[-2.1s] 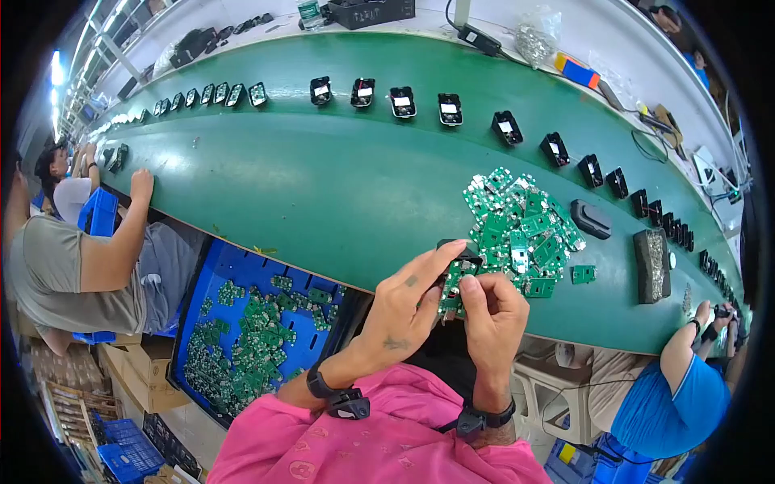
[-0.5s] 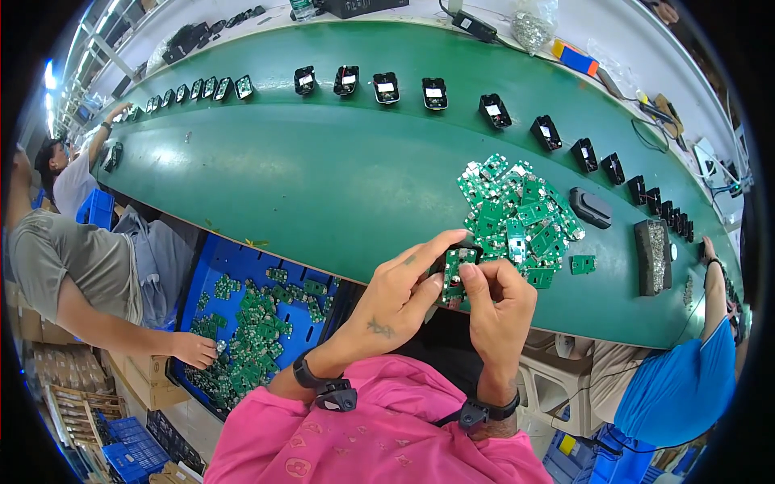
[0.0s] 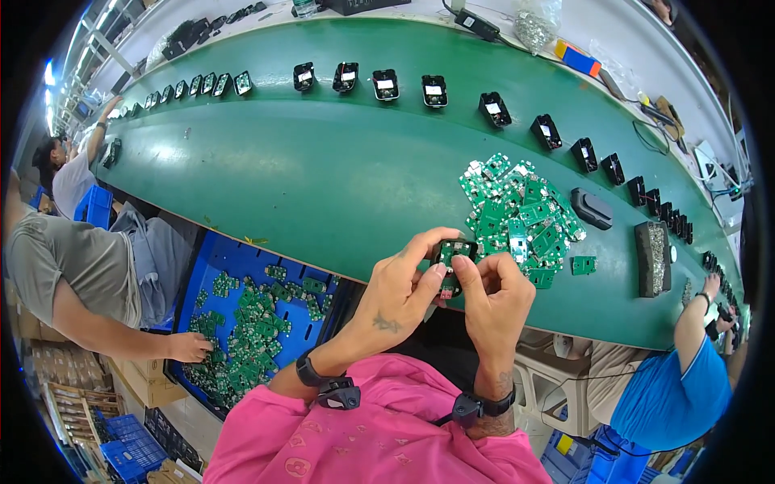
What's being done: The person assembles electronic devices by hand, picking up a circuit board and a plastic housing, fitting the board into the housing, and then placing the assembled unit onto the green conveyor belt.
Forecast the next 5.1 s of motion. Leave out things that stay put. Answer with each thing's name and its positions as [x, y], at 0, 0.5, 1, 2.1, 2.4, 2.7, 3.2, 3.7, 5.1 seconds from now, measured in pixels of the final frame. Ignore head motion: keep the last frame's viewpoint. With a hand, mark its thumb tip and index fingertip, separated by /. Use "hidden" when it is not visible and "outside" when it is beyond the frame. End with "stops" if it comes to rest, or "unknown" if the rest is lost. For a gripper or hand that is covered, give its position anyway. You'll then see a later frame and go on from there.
black plastic housing: [454, 266] [463, 267] [428, 245] [281, 94] [262, 77] stops
green circuit board: [452, 266] [460, 266] [428, 245] [281, 93] [262, 76] stops
black plastic housing: [304, 76] [304, 76] [304, 76] [286, 79] [367, 173] [410, 218] stops
green circuit board: hidden hidden hidden [533, 213] [533, 213] [518, 215] [445, 253] [439, 268] [413, 224]
left hand: [441, 270]/[453, 233] [440, 265]/[452, 231] [416, 245]/[427, 220] [290, 93]/[283, 65] [363, 202]/[360, 146] [409, 255]/[404, 196] [435, 269]/[451, 253] [445, 284]/[452, 269] [410, 230]/[414, 195]
right hand: [463, 259]/[471, 271] [464, 263]/[469, 228] [436, 245]/[443, 218] [404, 270]/[410, 260] [495, 242]/[508, 229] [501, 219]/[510, 212] [439, 287]/[444, 285] [460, 262]/[455, 267] [438, 226]/[441, 218]

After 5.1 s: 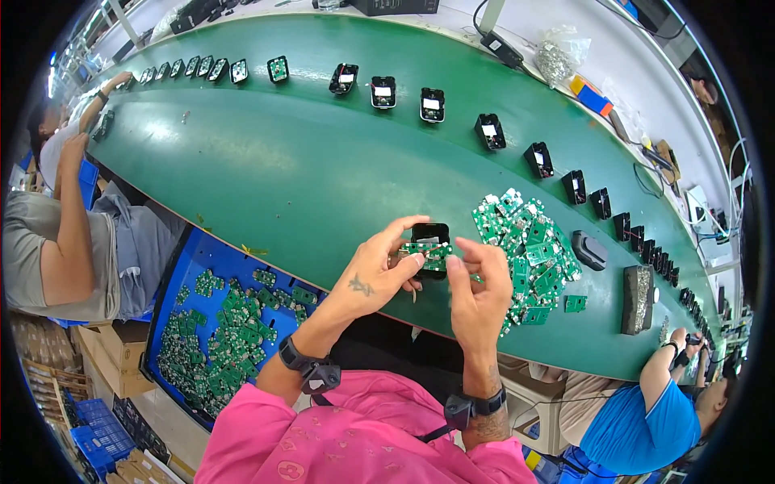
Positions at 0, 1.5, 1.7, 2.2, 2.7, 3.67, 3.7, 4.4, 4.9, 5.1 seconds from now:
black plastic housing: [430, 249] [443, 261] [444, 262] [451, 261] [449, 266] [450, 288] [449, 286] [470, 311] [484, 310] [479, 308]
green circuit board: [426, 254] [448, 276] [450, 276] [452, 279] [456, 280] [449, 299] [447, 299] [467, 334] [478, 321] [479, 317]
left hand: [422, 260]/[428, 223] [431, 287]/[450, 244] [432, 287]/[453, 246] [438, 288]/[458, 242] [444, 292]/[461, 247] [451, 315]/[458, 258] [449, 313]/[453, 256] [451, 327]/[473, 278] [452, 313]/[484, 276] [451, 312]/[480, 278]
right hand: [451, 258]/[453, 250] [453, 296]/[454, 289] [454, 296]/[454, 289] [460, 291]/[462, 288] [460, 293]/[461, 289] [469, 298]/[477, 302] [465, 301]/[474, 304] [482, 310]/[473, 325] [480, 314]/[476, 320] [481, 308]/[478, 317]

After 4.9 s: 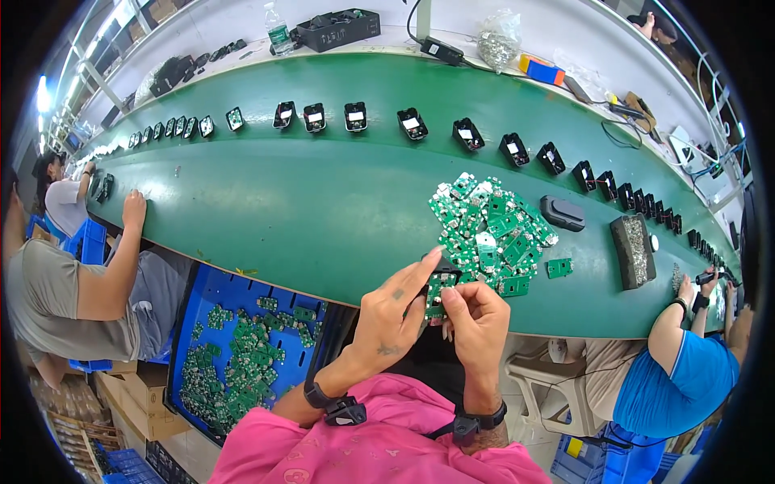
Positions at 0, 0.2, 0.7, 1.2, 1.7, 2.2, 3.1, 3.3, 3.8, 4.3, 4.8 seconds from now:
black plastic housing: [442, 283] [441, 284] [435, 281] [438, 279] [442, 286] [400, 251] [241, 138] [252, 113] stops
green circuit board: [440, 295] [441, 292] [436, 284] [436, 279] [438, 286] [400, 251] [240, 136] [251, 112] stops
black plastic housing: [285, 115] [285, 115] [285, 115] [285, 115] [285, 115] [285, 115] [285, 115] [285, 115] [277, 106] [328, 206] [405, 257]
green circuit board: [558, 267] [558, 267] [558, 267] [558, 267] [558, 267] [558, 267] [558, 267] [558, 267] [558, 267] [558, 267] [527, 302]
left hand: [419, 295]/[435, 252] [418, 294]/[435, 256] [419, 294]/[428, 255] [422, 278]/[426, 253] [424, 282]/[427, 254] [389, 246]/[394, 238] [254, 139]/[233, 128] [261, 120]/[242, 110] [276, 128]/[268, 106] [321, 232]/[302, 191] [413, 317]/[415, 286]
right hand: [446, 291]/[446, 299] [446, 286]/[448, 296] [441, 280]/[445, 291] [442, 275]/[450, 248] [444, 272]/[445, 245] [409, 242]/[396, 241] [358, 282]/[361, 266] [360, 285]/[364, 273] [352, 287]/[355, 276] [557, 279]/[574, 260] [537, 313]/[546, 306]

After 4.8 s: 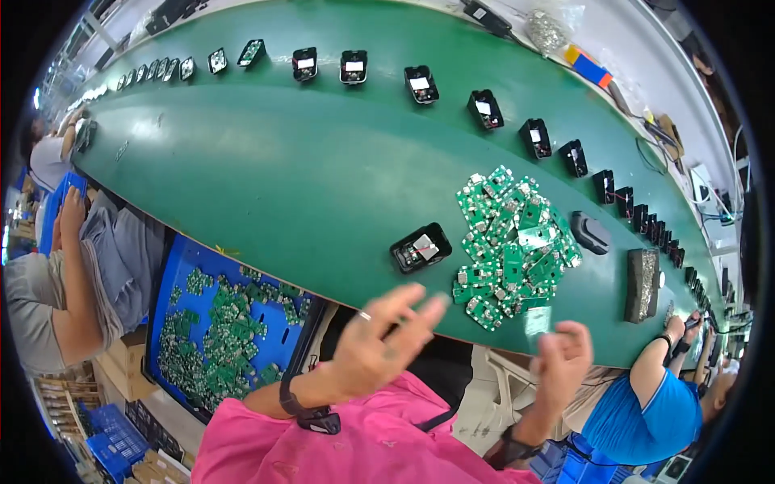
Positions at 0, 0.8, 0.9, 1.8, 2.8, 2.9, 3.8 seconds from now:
black plastic housing: [420, 248] [420, 248] [420, 248] [423, 255] [418, 263] [421, 264] [430, 264]
green circuit board: [538, 322] [434, 245] [433, 246] [408, 262] [428, 282] [431, 284] [438, 294]
left hand: [419, 326]/[430, 299] [396, 282]/[396, 292] [391, 280]/[392, 290] [417, 272]/[431, 233] [424, 291]/[422, 244] [423, 295]/[422, 247] [421, 303]/[436, 262]
right hand: [545, 333]/[554, 327] [454, 249]/[445, 278] [450, 248]/[442, 276] [435, 256]/[440, 261] [421, 296]/[425, 291] [424, 300]/[430, 292] [446, 308]/[446, 304]

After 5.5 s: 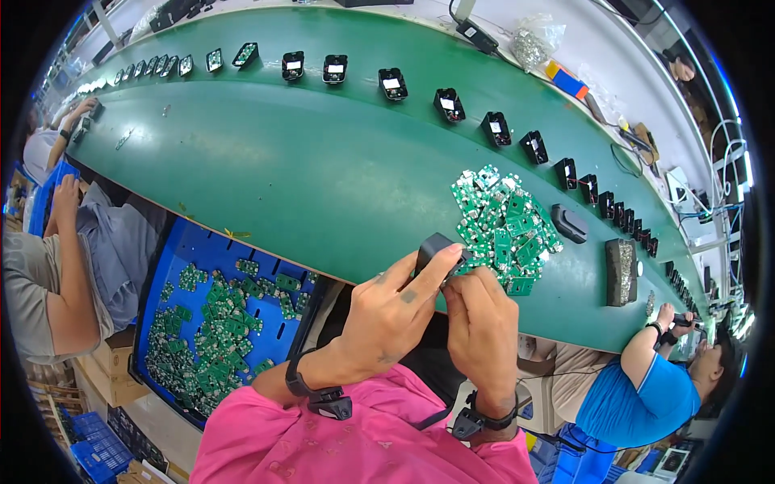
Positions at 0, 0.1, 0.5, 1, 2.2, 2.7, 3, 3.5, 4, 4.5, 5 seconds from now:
black plastic housing: [438, 255] [431, 254] [416, 280] [415, 276] [448, 279] [449, 286] [457, 287] [282, 111] [258, 62] [252, 61] [244, 59]
green circuit board: [452, 273] [445, 274] [412, 301] [413, 289] [448, 295] [447, 289] [452, 289] [279, 111] [258, 62] [252, 60] [244, 57]
black plastic housing: [293, 65] [293, 65] [293, 65] [293, 65] [293, 65] [293, 65] [293, 65] [293, 65] [293, 65] [273, 57] [398, 217]
green circuit board: hidden hidden hidden hidden hidden hidden hidden [483, 297] [483, 297] [483, 297] [472, 326]
left hand: [431, 289]/[451, 250] [428, 290]/[444, 251] [416, 317]/[404, 255] [422, 307]/[414, 255] [423, 304]/[445, 263] [429, 294]/[438, 261] [434, 295]/[444, 262] [276, 114]/[275, 95] [245, 61]/[242, 48] [269, 78]/[262, 49] [388, 267]/[385, 207]
right hand: [450, 291]/[449, 288] [447, 290]/[448, 288] [435, 295]/[443, 298] [423, 296]/[425, 298] [452, 287]/[455, 301] [450, 283]/[458, 261] [456, 281]/[457, 257] [396, 271]/[405, 253] [396, 268]/[400, 264] [449, 309]/[467, 292] [471, 336]/[477, 318]

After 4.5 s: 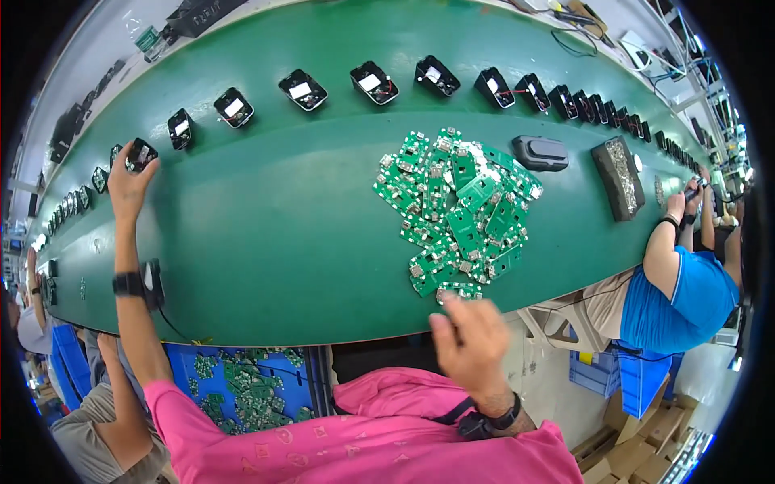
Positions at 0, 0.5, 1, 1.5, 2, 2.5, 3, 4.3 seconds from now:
black plastic housing: [140, 155] [319, 268] [319, 268] [319, 268] [319, 268] [319, 268] [327, 273] [326, 305]
green circuit board: [460, 292] [463, 322] [342, 327] [311, 270] [310, 271] [341, 257] [330, 267] [349, 311]
left hand: [155, 167]/[135, 144] [341, 313]/[304, 260] [324, 339]/[335, 327] [298, 333]/[303, 314] [293, 324]/[300, 304] [329, 294]/[293, 237] [330, 281]/[321, 237] [345, 318]/[317, 285]
right hand: [427, 321]/[437, 301] [468, 329]/[464, 314] [369, 327]/[371, 320] [331, 269]/[341, 265] [327, 268]/[339, 266] [360, 251]/[374, 254] [354, 263]/[361, 262] [370, 315]/[369, 310]

